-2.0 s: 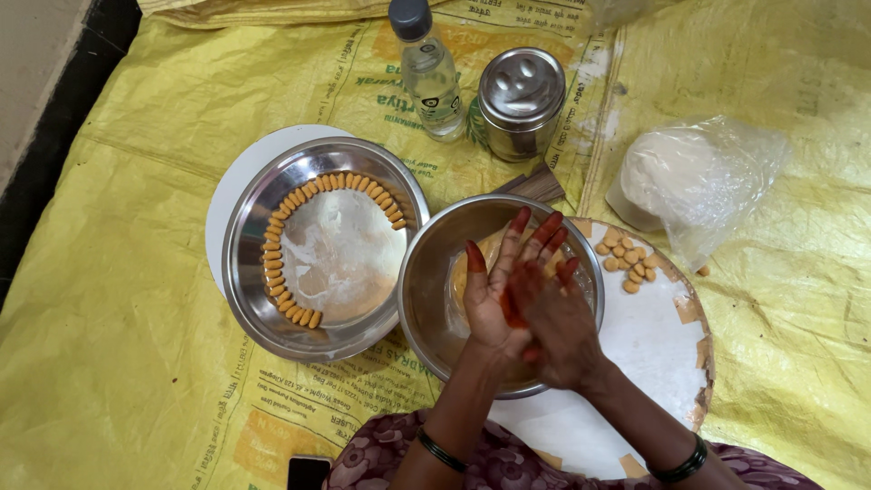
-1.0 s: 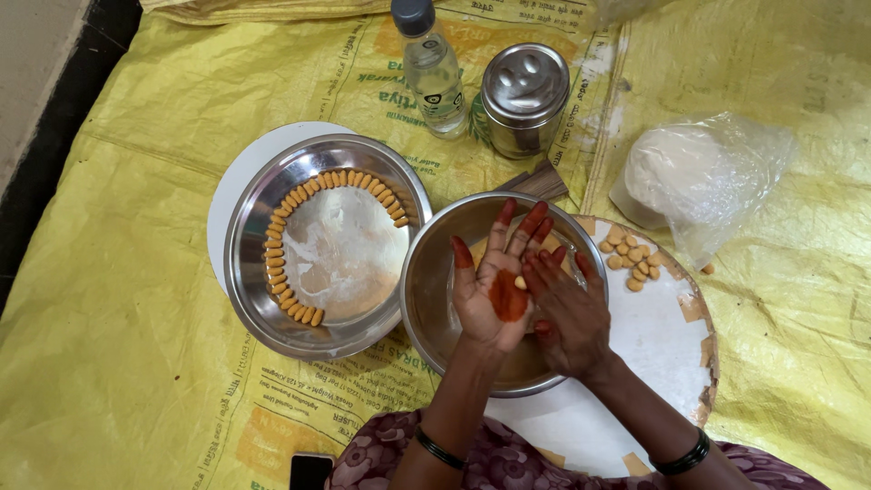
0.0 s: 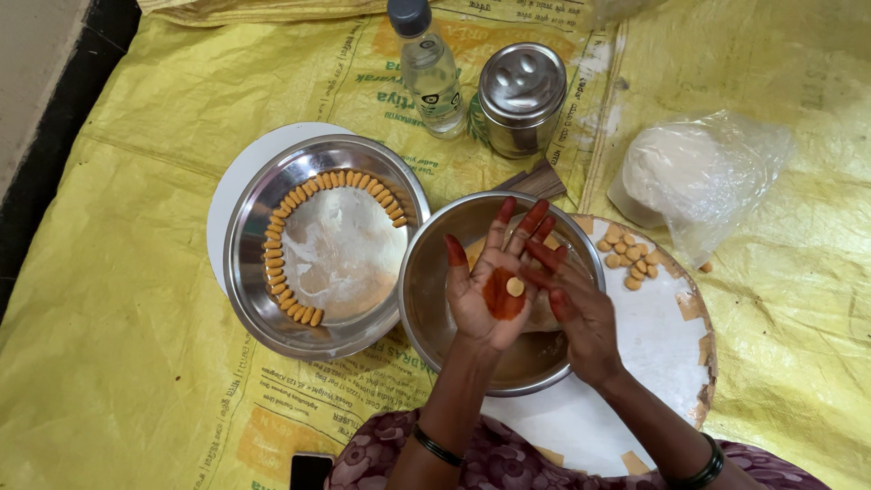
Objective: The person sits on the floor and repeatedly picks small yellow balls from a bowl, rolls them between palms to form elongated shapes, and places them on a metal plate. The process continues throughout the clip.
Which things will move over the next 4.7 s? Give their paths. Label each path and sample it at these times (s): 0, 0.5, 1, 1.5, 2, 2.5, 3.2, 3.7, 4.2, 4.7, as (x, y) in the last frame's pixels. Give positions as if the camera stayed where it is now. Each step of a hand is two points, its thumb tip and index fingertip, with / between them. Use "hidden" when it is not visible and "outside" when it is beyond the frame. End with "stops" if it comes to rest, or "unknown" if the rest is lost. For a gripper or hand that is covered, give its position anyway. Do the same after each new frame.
left hand: (444, 238)/(515, 200) (459, 239)/(521, 201) (488, 241)/(519, 202) (552, 263)/(554, 247) (539, 312)/(538, 255) (531, 316)/(532, 250) (529, 305)/(539, 241) (545, 314)/(532, 244) stops
right hand: (555, 290)/(524, 268) (531, 298)/(536, 283) (636, 235)/(645, 226) (636, 246)/(625, 233) (559, 275)/(551, 263) (537, 296)/(534, 275) (536, 285)/(539, 275) (550, 283)/(536, 266) (554, 278)/(548, 267) (547, 284)/(539, 271)

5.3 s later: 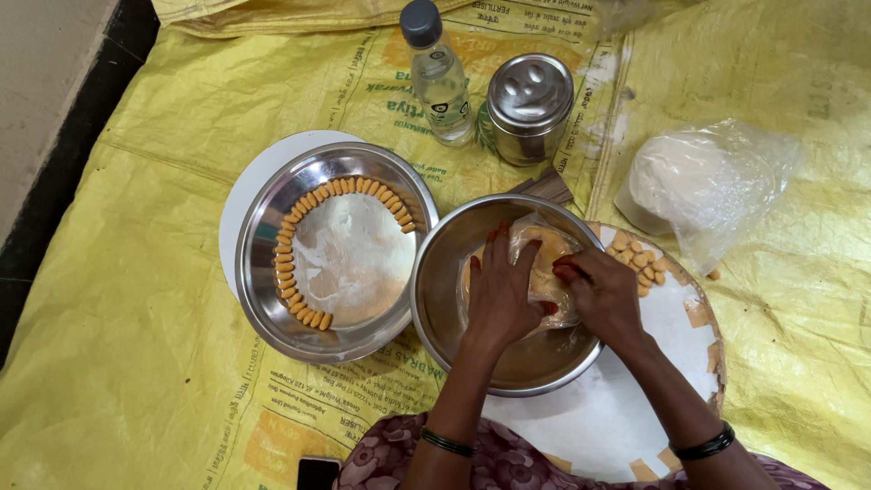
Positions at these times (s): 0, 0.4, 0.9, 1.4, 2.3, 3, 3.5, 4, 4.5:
small yellow dough piece: hidden (566, 253) (572, 265) (561, 264) (594, 250) (577, 264) (575, 264) (582, 264) (587, 261)
left hand: (554, 311)/(536, 241) (548, 268)/(538, 235) (570, 269)/(565, 261) (560, 271)/(553, 257) (554, 268)/(558, 260) (533, 287)/(544, 270) (541, 264)/(551, 248) stops
right hand: (564, 273)/(560, 265) (582, 257)/(569, 245) (577, 271)/(574, 258) (565, 283)/(562, 264) (596, 250)/(589, 245) (590, 261)/(572, 254) (588, 264)/(571, 254) (585, 267)/(577, 252) (588, 265)/(581, 252)

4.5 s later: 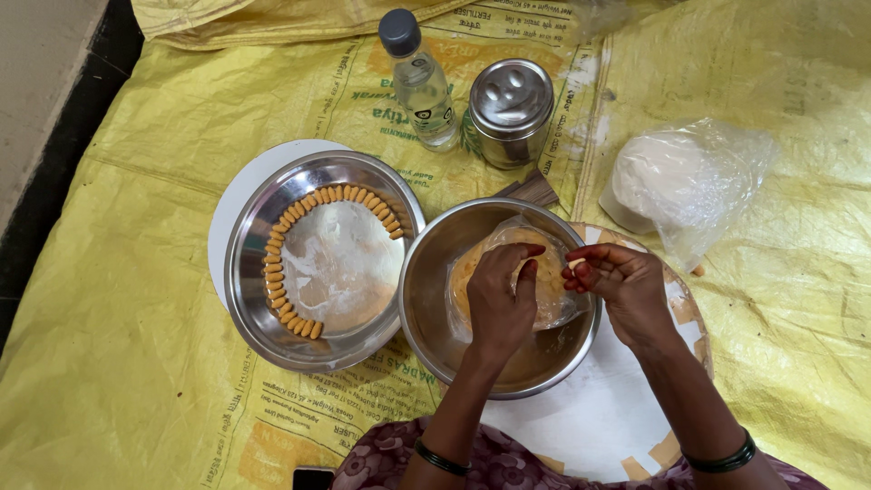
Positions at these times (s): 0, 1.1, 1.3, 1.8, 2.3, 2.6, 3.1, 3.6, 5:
small yellow dough piece: (576, 263) (575, 267) (564, 258) (574, 264) (570, 266) (581, 268) hidden hidden (502, 293)
left hand: (531, 265)/(539, 251) (531, 265)/(538, 250) (529, 263)/(536, 249) (529, 263)/(536, 249) (529, 264)/(537, 248) (528, 257)/(533, 246) (447, 246)/(503, 206) (450, 247)/(513, 209) (451, 247)/(515, 210)
right hand: (576, 266)/(569, 253) (573, 267)/(563, 259) (578, 265)/(562, 248) (576, 268)/(564, 256) (576, 269)/(564, 256) (575, 270)/(566, 258) (500, 337)/(498, 288) (513, 330)/(510, 281) (512, 331)/(507, 282)

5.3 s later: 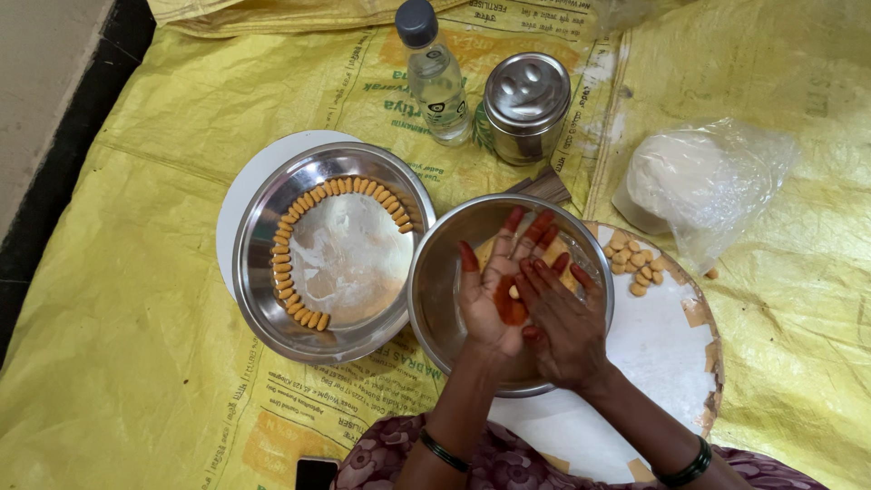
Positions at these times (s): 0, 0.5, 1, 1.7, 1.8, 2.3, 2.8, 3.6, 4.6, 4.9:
left hand: (457, 244)/(522, 208) (456, 243)/(526, 204) (457, 243)/(522, 206) (450, 240)/(515, 200) (453, 240)/(520, 204) (453, 240)/(520, 204) (462, 238)/(528, 203) (550, 267)/(552, 246) (533, 319)/(530, 254) (533, 318)/(528, 253)
right hand: (525, 323)/(517, 283) (516, 340)/(509, 295) (533, 318)/(522, 280) (525, 326)/(516, 285) (528, 322)/(521, 277) (515, 334)/(510, 285) (525, 309)/(523, 280) (643, 247)/(638, 239) (542, 292)/(537, 276) (548, 286)/(541, 272)

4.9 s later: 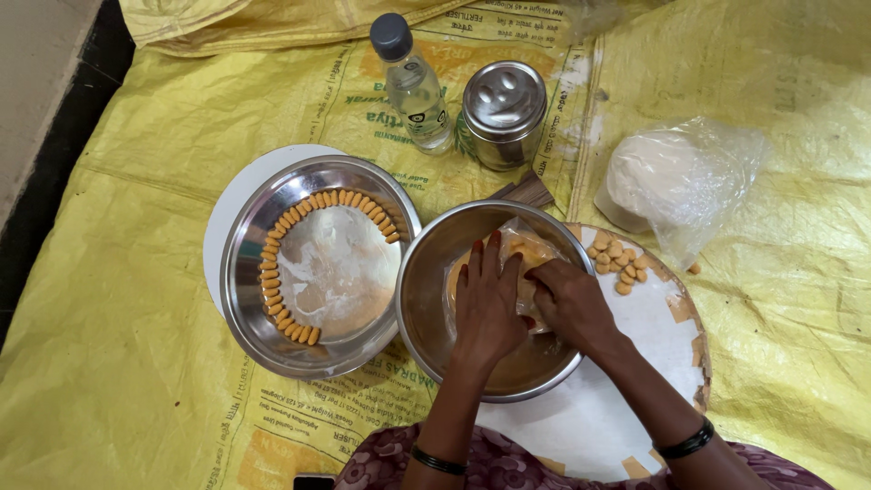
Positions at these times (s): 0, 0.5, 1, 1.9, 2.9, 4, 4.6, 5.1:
left hand: (525, 320)/(517, 256) (528, 322)/(518, 256) (527, 321)/(517, 256) (539, 274)/(543, 260) (551, 276)/(550, 264) (534, 274)/(543, 263) (547, 273)/(531, 250) (551, 278)/(536, 253)
right hand: (538, 288)/(530, 274) (544, 288)/(537, 278) (543, 293)/(534, 278) (563, 278)/(555, 258) (562, 273)/(562, 259) (556, 281)/(553, 263) (568, 274)/(559, 261) (561, 275)/(555, 262)

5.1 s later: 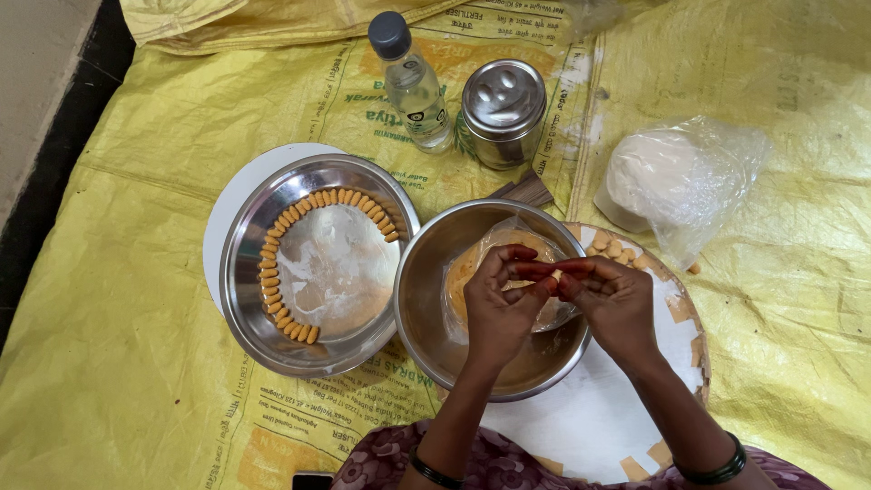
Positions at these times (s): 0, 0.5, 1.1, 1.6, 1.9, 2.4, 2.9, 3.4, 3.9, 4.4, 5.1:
left hand: (551, 281)/(536, 256) (553, 284)/(543, 255) (543, 274)/(512, 231) (553, 280)/(520, 237) (554, 283)/(524, 241) (512, 260)/(505, 225) (445, 260)/(499, 219) (434, 262)/(490, 217) (449, 262)/(512, 224) stops
right hand: (562, 278)/(556, 265) (565, 280)/(561, 264) (559, 281)/(557, 263) (566, 281)/(560, 266) (565, 279)/(560, 264) (554, 287)/(549, 269) (515, 341)/(500, 305) (519, 339)/(500, 299) (521, 340)/(509, 298) (524, 349)/(505, 310) (518, 341)/(504, 302)

